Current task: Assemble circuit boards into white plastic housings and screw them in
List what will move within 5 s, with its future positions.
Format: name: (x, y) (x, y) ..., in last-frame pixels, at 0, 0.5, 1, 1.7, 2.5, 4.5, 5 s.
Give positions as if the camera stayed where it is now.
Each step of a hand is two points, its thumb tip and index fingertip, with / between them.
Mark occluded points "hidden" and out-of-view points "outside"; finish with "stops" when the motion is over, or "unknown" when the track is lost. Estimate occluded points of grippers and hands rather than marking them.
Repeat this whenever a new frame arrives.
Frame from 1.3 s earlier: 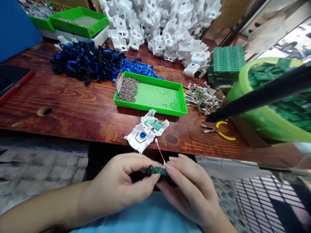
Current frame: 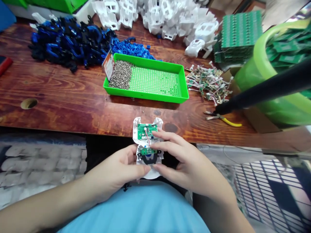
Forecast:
white plastic housing: (148, 146) (148, 144) (144, 141) (149, 148) (147, 140) (152, 137) (173, 126)
small wired circuit board on black bracket: (148, 152) (145, 153) (143, 149) (147, 160) (143, 150) (150, 147) (169, 138)
left hand: (155, 163)/(157, 148) (152, 152)/(155, 134) (148, 150)/(149, 130) (145, 158)/(151, 141) (147, 151)/(151, 134) unknown
right hand: (156, 163)/(149, 146) (155, 161)/(148, 151) (161, 159)/(153, 143) (153, 159)/(152, 157) (153, 154)/(152, 153) (158, 154)/(159, 142) (171, 147)/(173, 125)

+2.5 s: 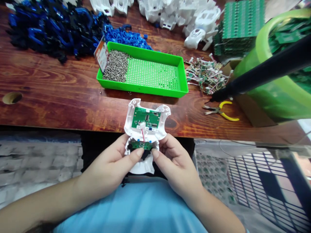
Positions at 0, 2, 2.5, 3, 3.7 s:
white plastic housing: (145, 136) (150, 133) (172, 121) (153, 127) (140, 112)
small wired circuit board on black bracket: (141, 146) (149, 144) (170, 133) (152, 134) (140, 118)
black electric screwdriver: (267, 71) (267, 71) (267, 71) outside outside
right hand: (152, 150)/(151, 149) (157, 150)/(158, 138) (171, 143)/(174, 120) unknown

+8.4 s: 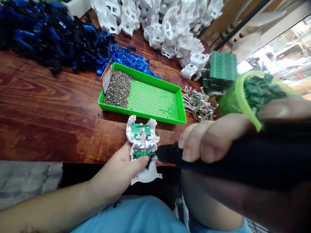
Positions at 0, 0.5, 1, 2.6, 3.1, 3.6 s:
black electric screwdriver: (243, 155) (244, 124) (244, 97) hidden hidden (256, 104)
left hand: (154, 153)/(153, 143) (153, 151)/(153, 139) (154, 153)/(153, 144) (153, 165)/(155, 146) stops

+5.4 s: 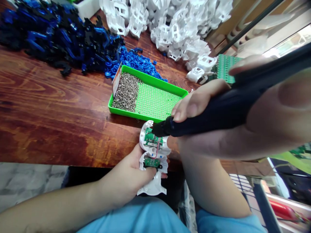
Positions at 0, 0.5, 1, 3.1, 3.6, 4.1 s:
white plastic housing: (154, 156) (153, 157) (153, 154) (149, 149) stops
small wired circuit board on black bracket: (152, 163) (152, 164) (151, 161) (148, 158) (146, 159) (149, 157)
black electric screwdriver: (233, 105) (247, 97) (256, 91) (242, 162) hidden (266, 78)
left hand: (165, 166)/(162, 145) (167, 169)/(161, 145) (164, 170)/(161, 147) (163, 176)/(165, 144) (164, 172)/(165, 148) (162, 171)/(160, 149)

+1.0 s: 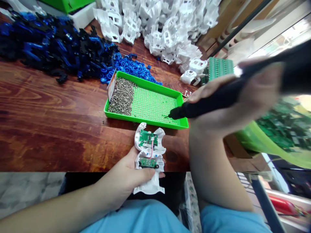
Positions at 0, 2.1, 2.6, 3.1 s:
black electric screwdriver: (238, 93) (225, 157) hidden (245, 81)

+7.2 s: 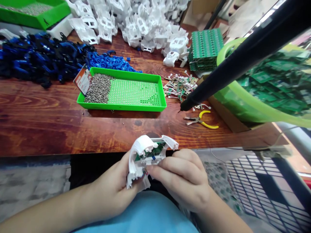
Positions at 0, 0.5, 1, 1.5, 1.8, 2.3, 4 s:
white plastic housing: (147, 162) (148, 163) (151, 163) (151, 164) (150, 165) (150, 166) (241, 187)
left hand: (149, 177)/(156, 145) (149, 177)/(160, 147) (151, 178)/(161, 147) (146, 179)/(159, 151) (145, 178)/(158, 148) (135, 180)/(158, 163) (241, 187)/(221, 173)
right hand: (162, 173)/(149, 167) (163, 173)/(150, 169) (165, 172)/(155, 170) (166, 176)/(155, 171) (166, 173)/(154, 169) (166, 170)/(156, 170) (246, 211)/(280, 194)

